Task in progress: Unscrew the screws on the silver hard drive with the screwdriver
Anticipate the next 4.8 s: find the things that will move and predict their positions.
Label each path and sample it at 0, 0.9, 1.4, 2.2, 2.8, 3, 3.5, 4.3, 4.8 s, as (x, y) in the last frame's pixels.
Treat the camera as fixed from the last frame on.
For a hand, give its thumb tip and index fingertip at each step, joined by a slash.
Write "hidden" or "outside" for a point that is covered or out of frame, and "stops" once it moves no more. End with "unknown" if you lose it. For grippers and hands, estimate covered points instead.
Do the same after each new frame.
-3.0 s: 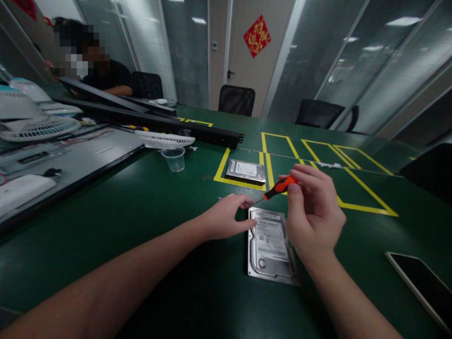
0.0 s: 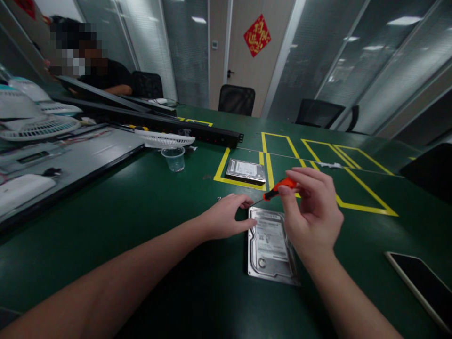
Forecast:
right hand: (281, 188)/(285, 174) (295, 189)/(285, 172) (288, 188)/(286, 172) (291, 189)/(287, 172) (295, 189)/(286, 173) (288, 189)/(287, 175) (291, 190)/(288, 172) (279, 191)/(285, 175) (279, 194)/(284, 174)

